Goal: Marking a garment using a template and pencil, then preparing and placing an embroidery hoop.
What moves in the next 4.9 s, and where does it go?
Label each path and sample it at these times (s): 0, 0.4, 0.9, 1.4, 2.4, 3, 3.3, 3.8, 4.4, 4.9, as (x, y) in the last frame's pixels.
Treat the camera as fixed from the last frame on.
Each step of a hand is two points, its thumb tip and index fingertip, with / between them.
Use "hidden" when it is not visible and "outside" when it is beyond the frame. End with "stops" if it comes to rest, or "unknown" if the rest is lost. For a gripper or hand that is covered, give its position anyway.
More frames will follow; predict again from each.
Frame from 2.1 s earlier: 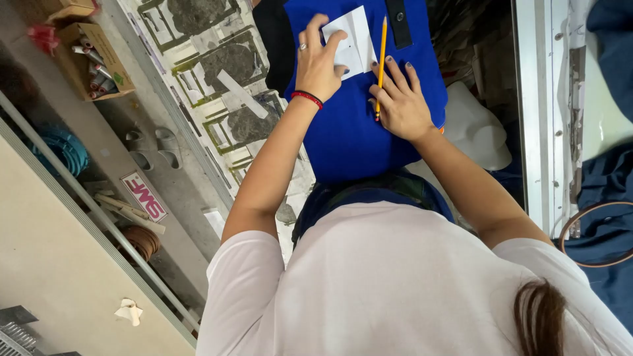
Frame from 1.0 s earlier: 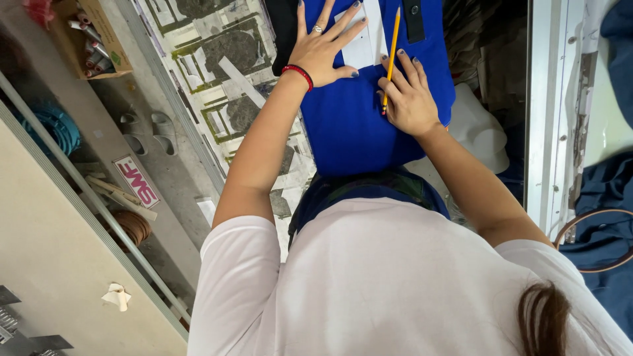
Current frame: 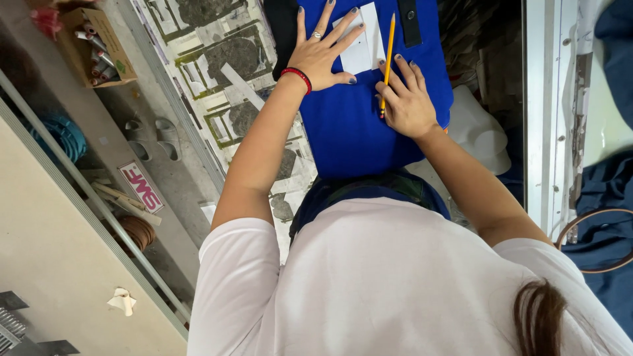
white paper template: (360, 39) (361, 41) (360, 40) (358, 40) (358, 40) (358, 40) (362, 38) (383, 31) (420, 184) (367, 136)
yellow pencil: (388, 65) (387, 67) (389, 61) (389, 50) (376, 30) (404, 17) (386, 69) (417, 62) (445, 215) (391, 152)
left hand: (354, 78)/(365, 25) (352, 68)/(363, 28) (353, 69)/(364, 26) (354, 69)/(364, 24) (353, 70)/(363, 23) (352, 70)/(363, 24) (358, 70)/(358, 10) (340, 57)/(316, 29) (388, 137)/(394, 126) (361, 76)/(332, 36)
right hand: (377, 93)/(378, 86) (376, 95)/(377, 87) (399, 75)/(388, 55) (394, 49)/(386, 44) (357, 39)/(358, 38) (365, 31)/(362, 37) (368, 55)/(383, 40) (420, 22)/(421, 28) (441, 190)/(449, 187) (388, 129)/(384, 131)

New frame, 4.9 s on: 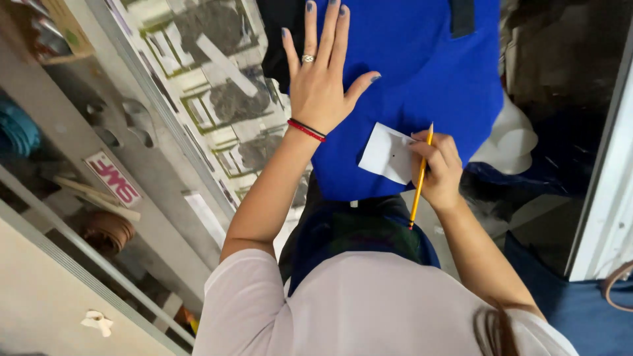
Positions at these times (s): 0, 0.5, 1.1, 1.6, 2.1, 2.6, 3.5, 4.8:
white paper template: (390, 154) (396, 139) (396, 139) (396, 139) (396, 139) (396, 139) (428, 185) outside
yellow pencil: (421, 176) (495, 79) (455, 53) (455, 62) (456, 62) (510, 80) (490, 234) outside
left hand: (384, 70)/(345, 11) (381, 70)/(369, 24) (393, 51)/(384, 6) (394, 49)/(385, 6) (396, 47)/(392, 6) (367, 49)/(354, 14) (413, 177)/(421, 149) outside
right hand: (419, 145)/(413, 147) (478, 66)/(459, 49) (400, 31)/(406, 31) (401, 30)/(405, 36) (404, 29)/(407, 34) (494, 59)/(487, 67) (467, 192)/(474, 195) outside

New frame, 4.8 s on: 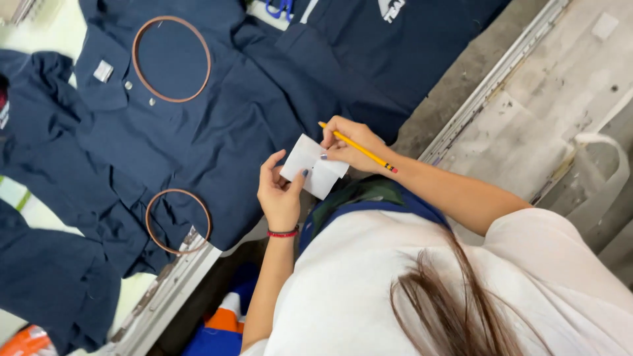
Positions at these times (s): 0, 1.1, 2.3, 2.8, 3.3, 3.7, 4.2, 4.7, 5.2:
white paper template: (315, 166) hidden outside outside outside outside outside outside outside
yellow pencil: (358, 147) hidden outside outside outside outside outside outside outside
left hand: (302, 173)/(281, 154) outside outside outside outside outside outside outside outside

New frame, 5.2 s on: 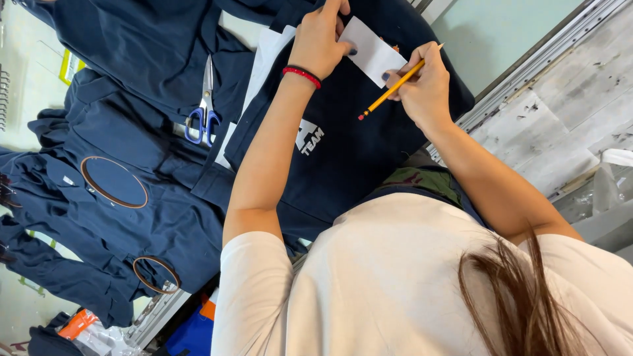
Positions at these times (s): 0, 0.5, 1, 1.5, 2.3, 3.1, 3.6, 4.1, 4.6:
yellow pencil: (400, 83) (395, 86) (387, 99) (381, 108) (390, 97) (388, 76) (385, 63) (371, 86) (372, 91)
left hand: (352, 46)/(346, 15) (355, 46)/(344, 19) (356, 40)/(362, 47) (361, 54)/(365, 49) (362, 56)/(366, 49) (359, 53)/(377, 32) (347, 47)/(376, 30) (357, 53)/(359, 47) (348, 44)/(356, 44)
right hand: (388, 72)/(412, 67) (395, 61)/(403, 74) (371, 85)/(390, 87) (384, 90)/(378, 82) (392, 71)/(385, 74) (382, 66)/(389, 63) (388, 55)/(387, 52) (376, 63)/(366, 68) (381, 65)/(375, 80)

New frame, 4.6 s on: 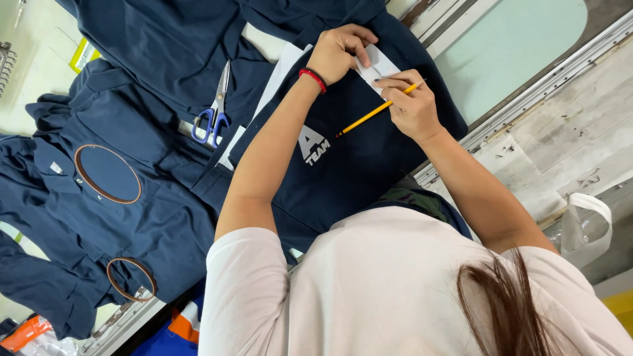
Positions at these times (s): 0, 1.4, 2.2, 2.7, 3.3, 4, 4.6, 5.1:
white paper template: (377, 69) (383, 71) (381, 110) (366, 120) (315, 139) (319, 154) (295, 178) (199, 222)
yellow pencil: (381, 108) (379, 108) (412, 97) (398, 117) (345, 153) (345, 145) (309, 171) (283, 174)
left hand: (361, 65)/(369, 65) (368, 66)/(374, 52) (377, 89)/(369, 68) (365, 118)/(355, 119) (316, 149)/(313, 138) (305, 163)/(307, 140) (282, 174)/(280, 159) (192, 218)/(188, 215)
right hand: (391, 86)/(385, 97) (392, 98)/(393, 101) (396, 98)/(420, 86) (384, 103)/(407, 109) (328, 129)/(343, 141) (311, 140)/(305, 139) (287, 163)/(275, 161) (222, 135)/(213, 132)

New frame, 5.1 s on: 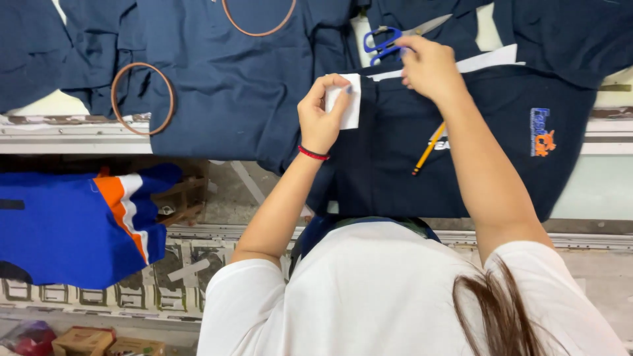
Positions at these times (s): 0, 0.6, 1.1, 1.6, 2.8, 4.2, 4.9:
white paper template: (344, 101) (329, 98) (368, 111) (402, 116) (140, 265) (83, 291) (58, 236)
yellow pencil: (429, 148) (429, 148) (429, 148) (429, 148) hidden (95, 251) (58, 228)
blue-handled scissors: (404, 38) (417, 40) (401, 126) (420, 136) hidden hidden hidden
royal blue polo shirt with orange stripe: (71, 227) (71, 227) (71, 227) (71, 227) (71, 227) (70, 220) (20, 226)
left hand: (342, 92)/(346, 86) (331, 86)/(331, 76) (374, 98)/(373, 90) (410, 104)/(410, 95) (131, 262)/(126, 261) (70, 290)/(74, 293) (45, 237)/(51, 242)
right hand: (414, 55)/(399, 46) (400, 64)/(418, 50) (403, 149)/(421, 132) (418, 150)/(434, 149) (289, 87)/(280, 89) (78, 264)/(62, 267) (42, 238)/(22, 233)

